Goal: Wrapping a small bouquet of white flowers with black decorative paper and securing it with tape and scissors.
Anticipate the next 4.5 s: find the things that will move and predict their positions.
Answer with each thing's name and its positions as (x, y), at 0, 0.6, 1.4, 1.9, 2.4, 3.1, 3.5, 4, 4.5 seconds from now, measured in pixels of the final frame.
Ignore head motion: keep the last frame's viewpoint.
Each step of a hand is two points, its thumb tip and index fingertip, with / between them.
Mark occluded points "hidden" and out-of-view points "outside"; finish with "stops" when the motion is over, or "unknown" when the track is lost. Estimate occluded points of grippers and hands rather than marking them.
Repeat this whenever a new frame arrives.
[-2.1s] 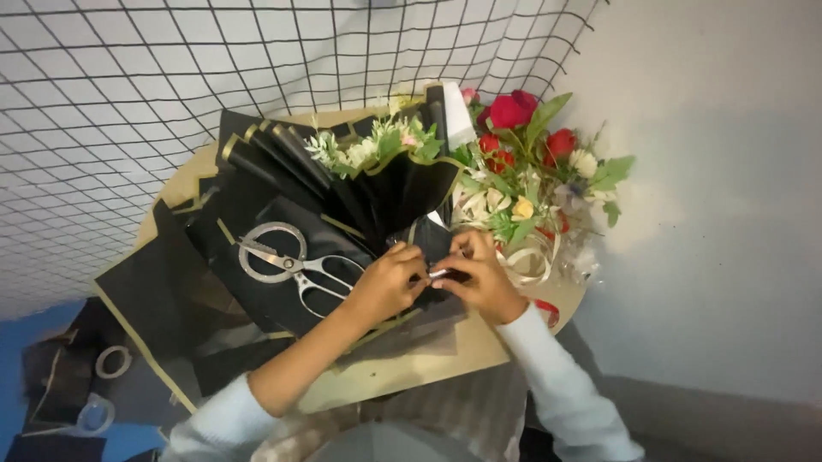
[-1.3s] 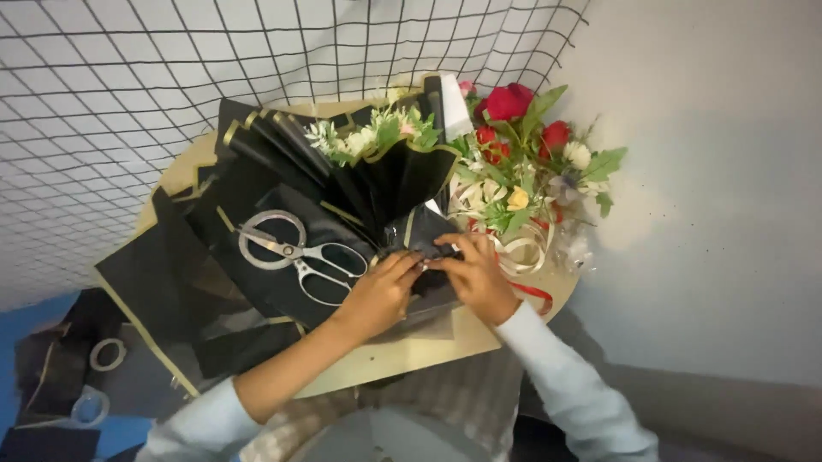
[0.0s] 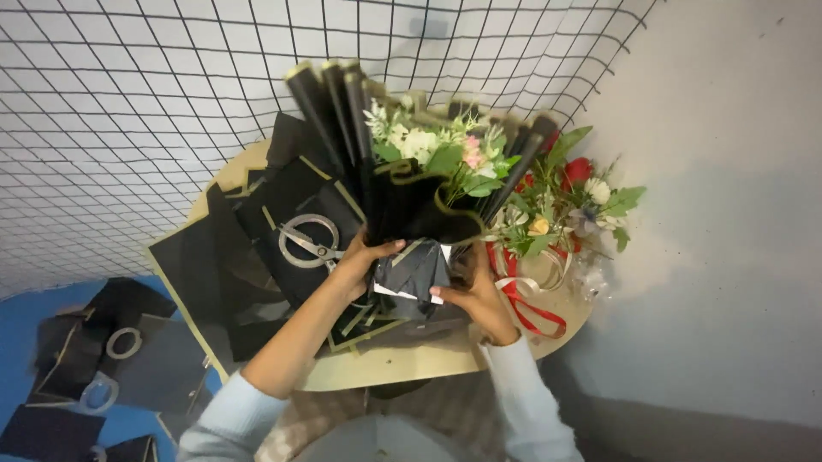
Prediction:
white flower bouquet wrapped in black paper: (421, 193) (402, 138) (484, 140) (364, 178) (455, 149) (447, 167) stops
black gold-edged paper sheet: hidden hidden (387, 195) (387, 195) (387, 195) (387, 195) (379, 205) (375, 212) (386, 209)
clear tape roll: (308, 240) (308, 240) (308, 240) (308, 240) (308, 240) (308, 240) (319, 230) (304, 224) (292, 224)
left hand: (410, 239)/(384, 220) (393, 223)/(369, 176) (351, 189)/(352, 183) (321, 226)/(312, 206) (345, 211)/(337, 207) (357, 252)/(329, 211) (346, 251)/(333, 209) (334, 242)/(320, 203) (327, 241)/(311, 205)
right hand: (420, 289)/(472, 231) (409, 234)/(426, 203) (497, 192)/(489, 194) (399, 203)/(404, 206) (488, 210)/(487, 185) (411, 234)/(406, 224) (398, 215)/(416, 193) (416, 207)/(420, 212) (450, 196)/(459, 206)

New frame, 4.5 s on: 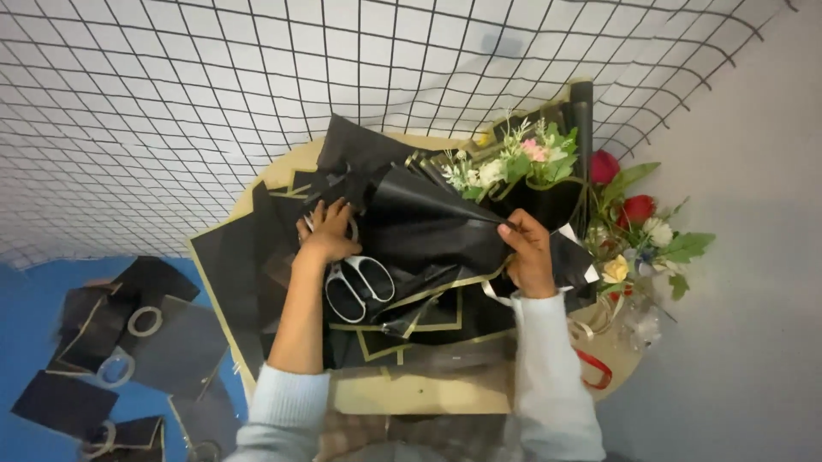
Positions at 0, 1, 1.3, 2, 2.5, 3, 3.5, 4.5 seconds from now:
black gold-edged paper sheet: (434, 231) (645, 265) (589, 251) (597, 253) (473, 181) (469, 110) (442, 143) (436, 206)
silver scissors: (347, 269) (331, 280) (342, 283) (340, 296) (371, 302) stops
clear tape roll: (329, 231) hidden hidden (335, 233) (346, 234) (357, 236) stops
left hand: (362, 253)/(350, 213) (347, 242)/(337, 224) (343, 250)/(319, 218) (353, 245)/(342, 208) (383, 213)/(389, 170) (440, 232)/(438, 178) (410, 197)/(407, 179) (382, 193)/(372, 163)
right hand: (502, 223)/(509, 235) (740, 345)/(742, 324) (683, 315)/(676, 292) (689, 317)/(678, 292) (595, 222)/(598, 209) (546, 186)/(550, 189) (514, 198)/(528, 195) (521, 201)/(517, 210)

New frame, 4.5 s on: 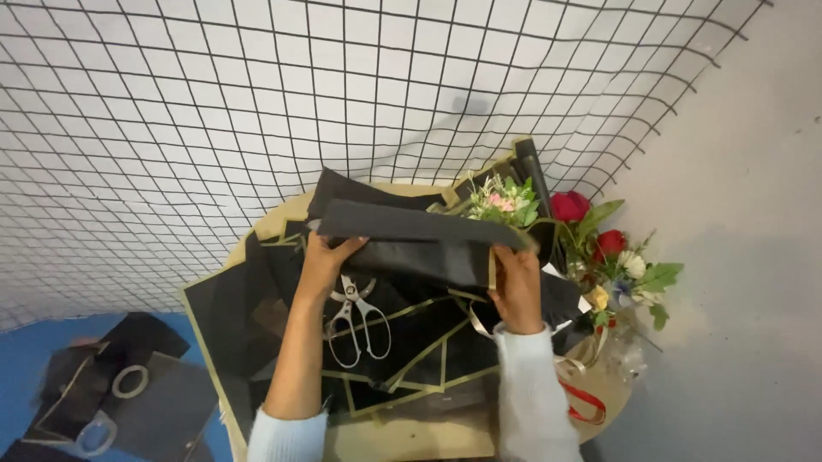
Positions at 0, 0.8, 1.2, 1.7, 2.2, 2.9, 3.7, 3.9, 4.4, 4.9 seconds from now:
black gold-edged paper sheet: (417, 244) (416, 253) (413, 259) (411, 299) (417, 311) (425, 329) (424, 355) (419, 354) (424, 328) (428, 338)
left hand: (368, 235)/(358, 209) (363, 228)/(365, 233) (355, 230)/(359, 238) (382, 235)/(384, 238) (393, 258)/(394, 248) (409, 287)/(419, 252) (419, 286)/(433, 276) (410, 267)/(422, 284) (394, 239)/(389, 246) (396, 261)/(397, 253)
right hand: (496, 237)/(493, 246) (488, 249)/(493, 241) (490, 245)/(491, 246) (501, 268)/(492, 251) (434, 274)/(454, 244) (472, 257)/(501, 238) (404, 255)/(406, 258) (414, 244)/(433, 246) (449, 263)/(463, 262) (385, 306)/(378, 304)

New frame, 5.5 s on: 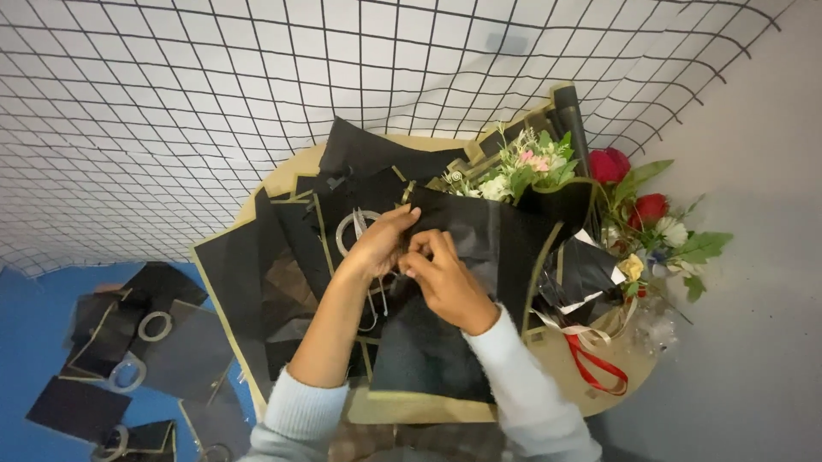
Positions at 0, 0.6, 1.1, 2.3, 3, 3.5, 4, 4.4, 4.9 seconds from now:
black gold-edged paper sheet: (437, 302) (446, 267) (438, 269) (438, 257) (397, 248) (449, 256) (346, 180) (345, 202) (350, 202)
left hand: (412, 220)/(420, 212) (389, 196)/(385, 193) (398, 205)/(388, 197) (383, 194)/(383, 183) (320, 178)/(369, 151) (395, 241)/(403, 204) (306, 180)/(300, 146) stops
right hand: (411, 266)/(409, 276) (604, 314)/(600, 318) (648, 354)/(642, 338) (606, 315)/(601, 313) (455, 291)/(457, 277) (530, 262)/(544, 250) (544, 284)/(556, 285) (541, 284)/(557, 280) (541, 285)/(558, 278)

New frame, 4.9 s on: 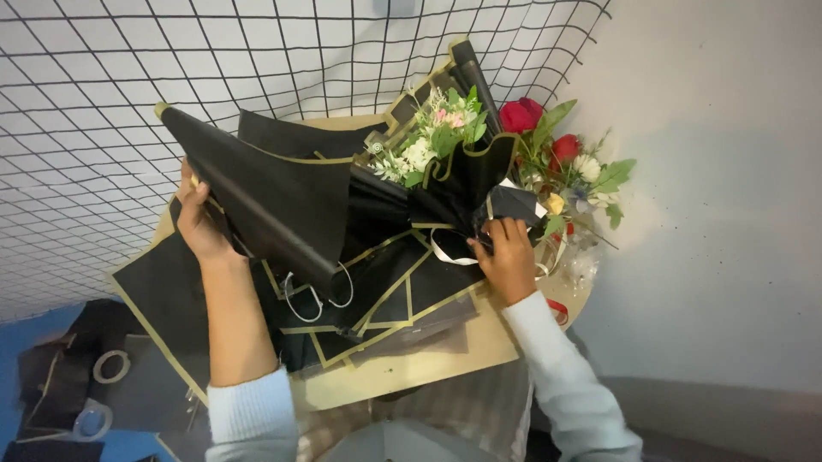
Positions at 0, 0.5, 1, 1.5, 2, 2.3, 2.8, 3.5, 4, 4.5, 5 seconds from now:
white flower bouquet wrapped in black paper: (452, 177) (444, 172) (444, 172) (444, 172) (444, 172) (444, 172) (451, 172) (400, 193) (393, 199) stops
black gold-edged paper sheet: (270, 199) (306, 172) (277, 167) (287, 174) (241, 182) (237, 205) stops
small strip of clear tape: (279, 329) (279, 329) (279, 329) (287, 331) (440, 292) (479, 268) (474, 261) (409, 257) (411, 265) (404, 268) (401, 272)
left hand: (209, 181)/(196, 153) (261, 171)/(264, 151) (236, 179)/(256, 157) (237, 170)/(233, 154) (287, 206)/(246, 193) (480, 273)/(478, 256) (460, 262)/(460, 254) (407, 259)/(405, 253) (410, 263)/(407, 259) (403, 267)/(393, 262) (403, 269)/(380, 266)
right hand: (473, 244)/(486, 234) (387, 293)/(385, 294) (294, 325)/(289, 315) (300, 335)/(301, 328) (452, 299)/(455, 293) (489, 273)/(491, 268) (488, 271)/(514, 194) (421, 286)/(471, 237) (415, 298)/(457, 250) (412, 297)/(453, 253) (411, 298)/(450, 255)

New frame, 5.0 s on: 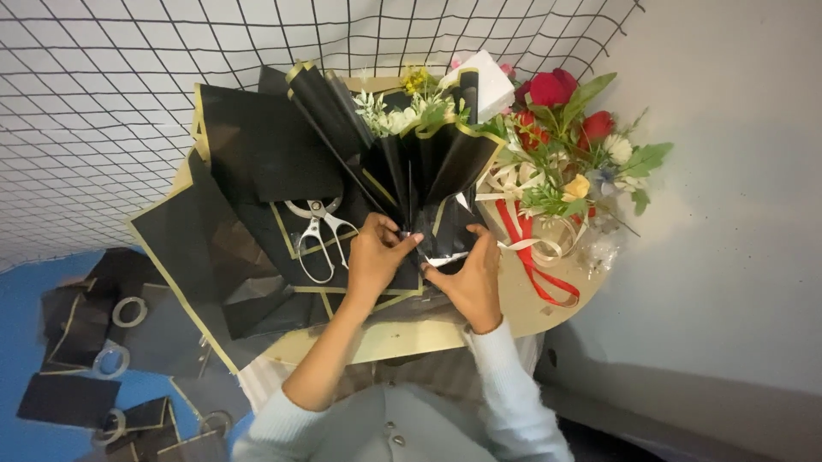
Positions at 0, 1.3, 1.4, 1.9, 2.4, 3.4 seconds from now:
white flower bouquet wrapped in black paper: (414, 164) (408, 169) (409, 168) (408, 168) (406, 161) (396, 175)
left hand: (418, 238)/(395, 233) (412, 240)/(403, 240) (409, 242)/(404, 243) (407, 243)/(405, 241) (452, 212)/(465, 203) (442, 149)/(450, 123)
right hand: (424, 267)/(467, 227) (422, 268)/(465, 230) (421, 268)/(464, 231) (424, 269)/(463, 231) (417, 271)/(456, 225) (397, 230)/(433, 196)

